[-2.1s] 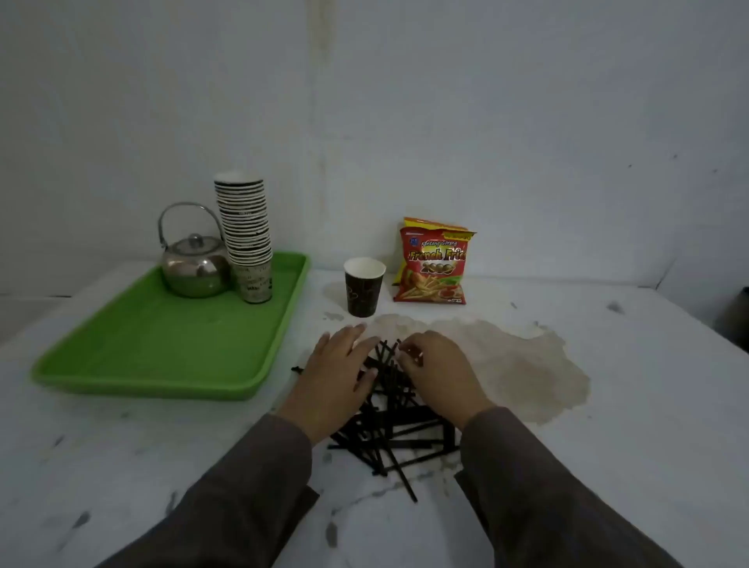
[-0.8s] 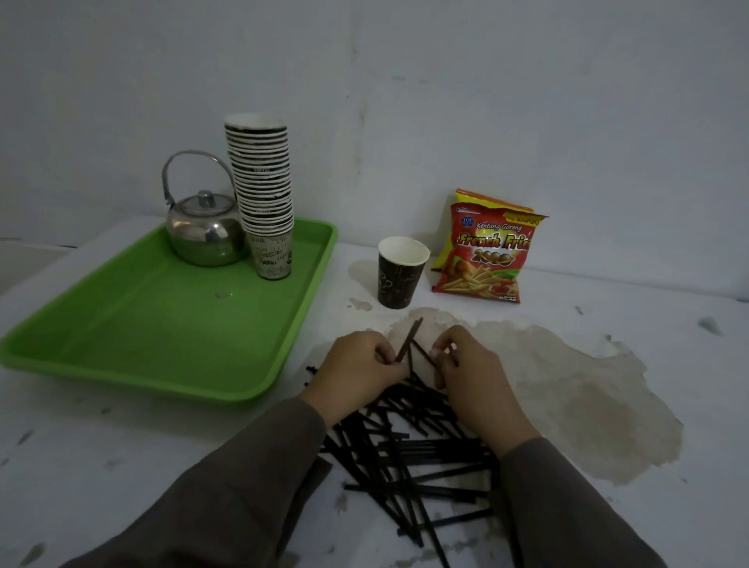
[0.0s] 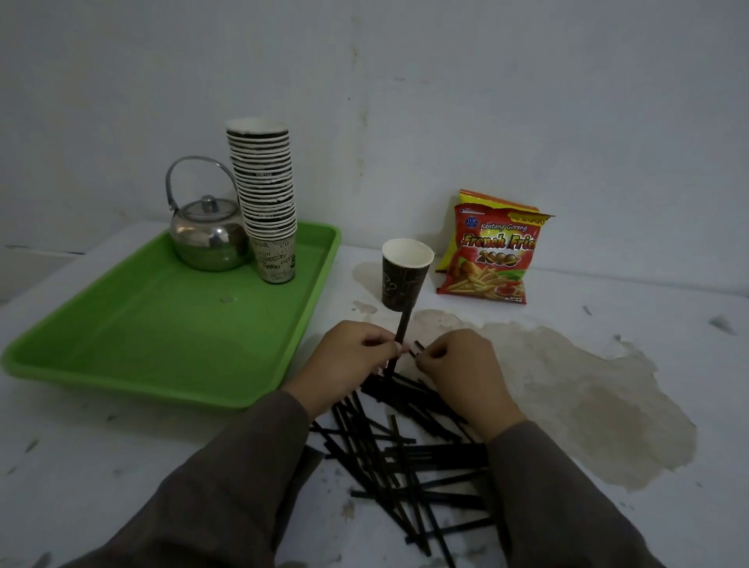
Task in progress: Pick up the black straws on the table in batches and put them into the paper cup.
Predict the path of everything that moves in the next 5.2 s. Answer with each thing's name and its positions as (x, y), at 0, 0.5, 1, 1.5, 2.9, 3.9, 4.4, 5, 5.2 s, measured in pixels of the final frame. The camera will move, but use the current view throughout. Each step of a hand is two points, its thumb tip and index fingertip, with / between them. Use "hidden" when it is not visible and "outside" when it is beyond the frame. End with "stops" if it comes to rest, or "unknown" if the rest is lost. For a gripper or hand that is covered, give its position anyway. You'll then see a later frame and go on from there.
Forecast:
small bunch of black straws: (399, 340) (402, 268) (412, 221) (419, 250) hidden hidden hidden hidden hidden
small bunch of black straws: (425, 353) (444, 288) (426, 223) (424, 254) hidden hidden hidden hidden hidden
small bunch of black straws: hidden hidden hidden hidden (386, 374) (415, 317) (411, 176) (402, 244) (405, 252)
small bunch of black straws: hidden hidden hidden hidden (459, 400) (455, 346) (461, 186) (414, 242) (417, 251)
left hand: (401, 341)/(409, 349) (404, 274)/(410, 270) (413, 222)/(413, 220) (410, 239)/(409, 200) (390, 383)/(415, 366) (414, 323)/(425, 315) (417, 187)/(420, 178) (402, 255)/(404, 247) (398, 247)/(403, 225)
right hand: (420, 352)/(426, 369) (454, 253)/(448, 248) (425, 210)/(425, 207) (432, 222)/(437, 194) (452, 387)/(447, 385) (452, 346)/(437, 339) (456, 188)/(453, 181) (411, 240)/(411, 235) (416, 221)/(419, 206)

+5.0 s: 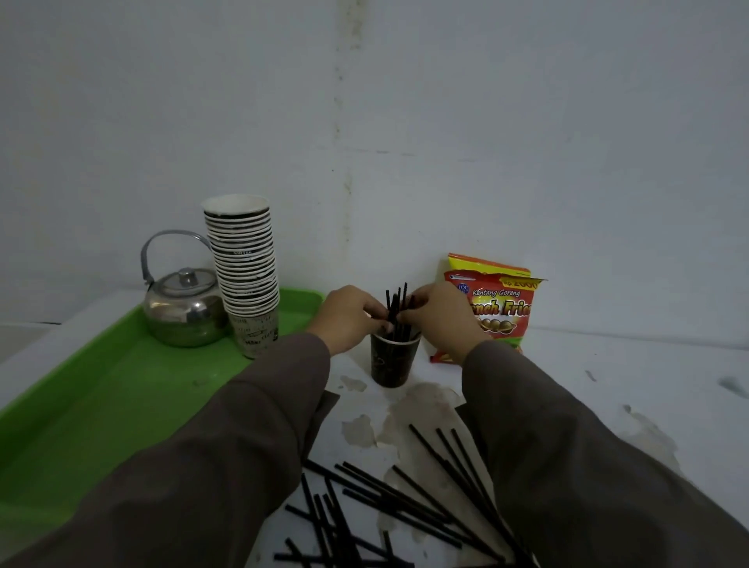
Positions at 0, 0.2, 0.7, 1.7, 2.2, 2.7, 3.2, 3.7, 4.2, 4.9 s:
small bunch of black straws: hidden hidden hidden hidden outside (385, 478) (386, 295) (389, 273) (394, 313) hidden
small bunch of black straws: hidden hidden hidden hidden outside (453, 485) (438, 308) (416, 288) (404, 313) hidden
left hand: (391, 328)/(392, 319) (386, 321)/(390, 295) (378, 511)/(402, 493) outside (379, 564)/(392, 564) (391, 482)/(401, 447) (394, 289)/(389, 230) (394, 260)/(386, 208) (394, 309)/(405, 285) (382, 534)/(405, 524)
right hand: (400, 311)/(399, 305) (404, 293)/(406, 275) (426, 505)/(412, 485) outside outside/(432, 565) (447, 488)/(442, 490) (432, 307)/(460, 224) (411, 288)/(431, 228) (408, 307)/(402, 293) (430, 537)/(417, 523)

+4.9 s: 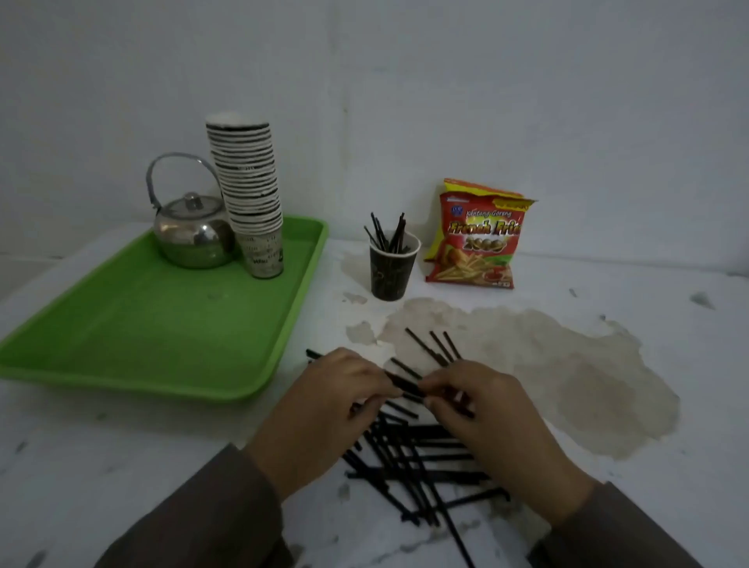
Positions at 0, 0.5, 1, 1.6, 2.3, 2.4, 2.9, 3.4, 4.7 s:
small bunch of black straws: hidden (412, 458) (436, 442) (479, 408) (481, 407) (485, 403) (468, 334) (433, 158) (407, 232)
small bunch of black straws: hidden hidden hidden (437, 463) (436, 450) (420, 428) (388, 325) (385, 148) (385, 232)
left hand: (382, 396)/(401, 389) (360, 441)/(387, 432) (381, 452)/(403, 431) (432, 457)/(444, 459) (406, 449)/(427, 446) (413, 433)/(423, 426) (393, 321)/(403, 286) (391, 149)/(393, 122) (379, 233)/(383, 199)
right hand: (422, 398)/(411, 388) (382, 463)/(395, 432) (433, 440)/(424, 430) (471, 399)/(465, 399) (475, 395)/(469, 395) (477, 394)/(471, 395) (462, 328)/(455, 328) (433, 152)/(430, 146) (424, 209)/(411, 200)

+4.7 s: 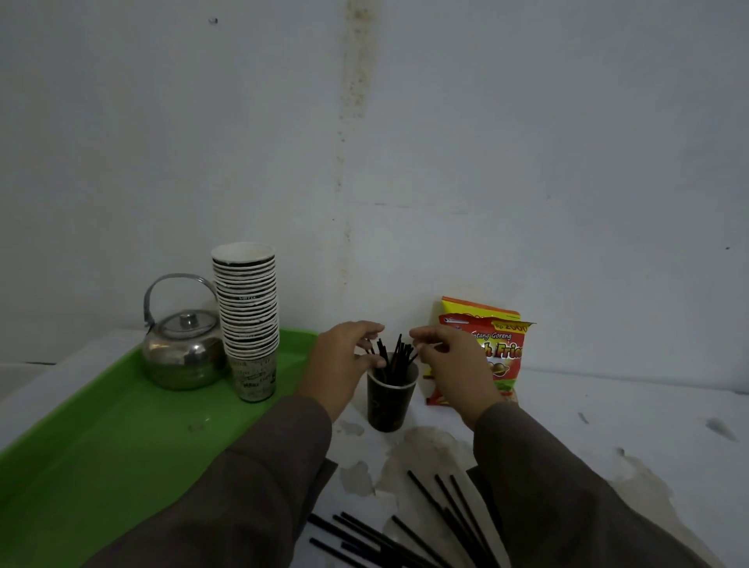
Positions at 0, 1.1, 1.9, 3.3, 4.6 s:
left hand: (378, 361)/(382, 326) outside outside outside outside
right hand: (424, 338)/(410, 327) outside outside outside outside

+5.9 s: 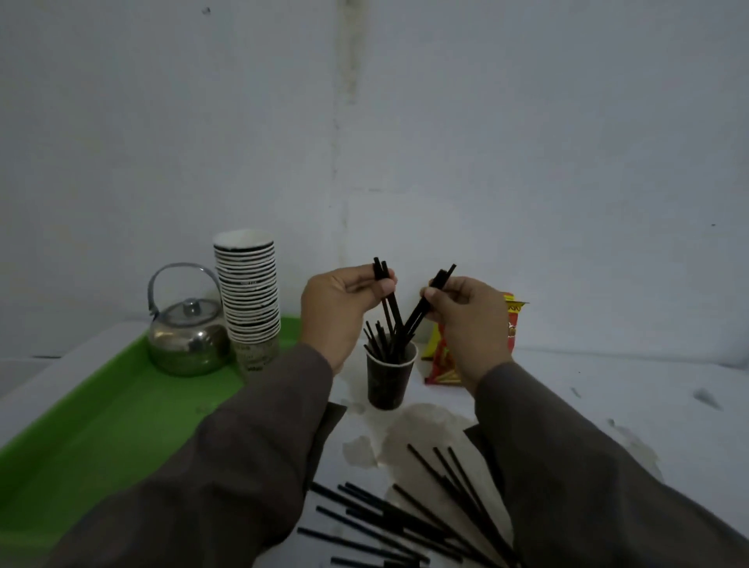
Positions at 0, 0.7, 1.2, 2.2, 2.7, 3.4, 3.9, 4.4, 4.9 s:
small bunch of black straws: (387, 295) (389, 330) hidden hidden hidden hidden hidden hidden hidden
small bunch of black straws: (426, 303) (407, 330) hidden hidden hidden hidden hidden hidden hidden
small bunch of black straws: hidden hidden hidden hidden hidden outside outside (393, 546) (394, 504)
small bunch of black straws: hidden hidden hidden outside outside outside outside outside (479, 549)
left hand: (390, 286)/(394, 271) (396, 329)/(393, 286) (387, 314)/(392, 297) outside/(442, 566) (398, 560)/(422, 538) outside/(429, 559) outside (390, 545)/(409, 513) (376, 512)/(401, 479)
right hand: (428, 289)/(425, 284) (408, 324)/(410, 287) (420, 314)/(410, 293) outside outside outside outside outside (488, 564)/(461, 531)

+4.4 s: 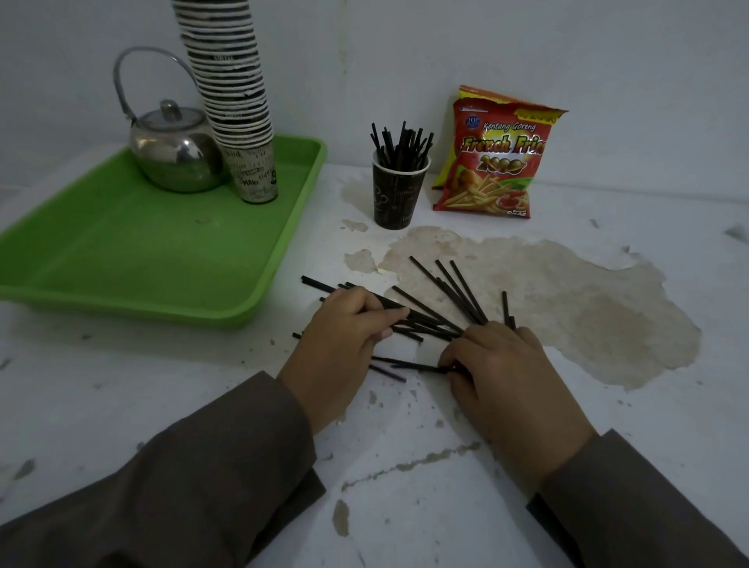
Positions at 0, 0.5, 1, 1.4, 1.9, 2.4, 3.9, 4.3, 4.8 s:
small bunch of black straws: (389, 324) (390, 285) (376, 81) outside (388, 118) (388, 146) hidden hidden hidden
small bunch of black straws: (451, 369) (469, 327) (454, 143) (454, 45) (410, 115) (409, 148) hidden hidden hidden
left hand: (385, 323)/(405, 300) (372, 292)/(398, 264) (375, 101)/(394, 70) outside (391, 127)/(395, 126) (379, 148)/(384, 110) (392, 315)/(403, 310) (399, 322)/(410, 318) (411, 315)/(412, 313)
right hand: (451, 375)/(441, 369) (476, 337)/(455, 312) (451, 131)/(418, 145) (450, 37)/(440, 39) (403, 116)/(401, 116) (404, 106)/(410, 73) (455, 297)/(446, 280) (438, 300)/(432, 300) (443, 294)/(439, 293)

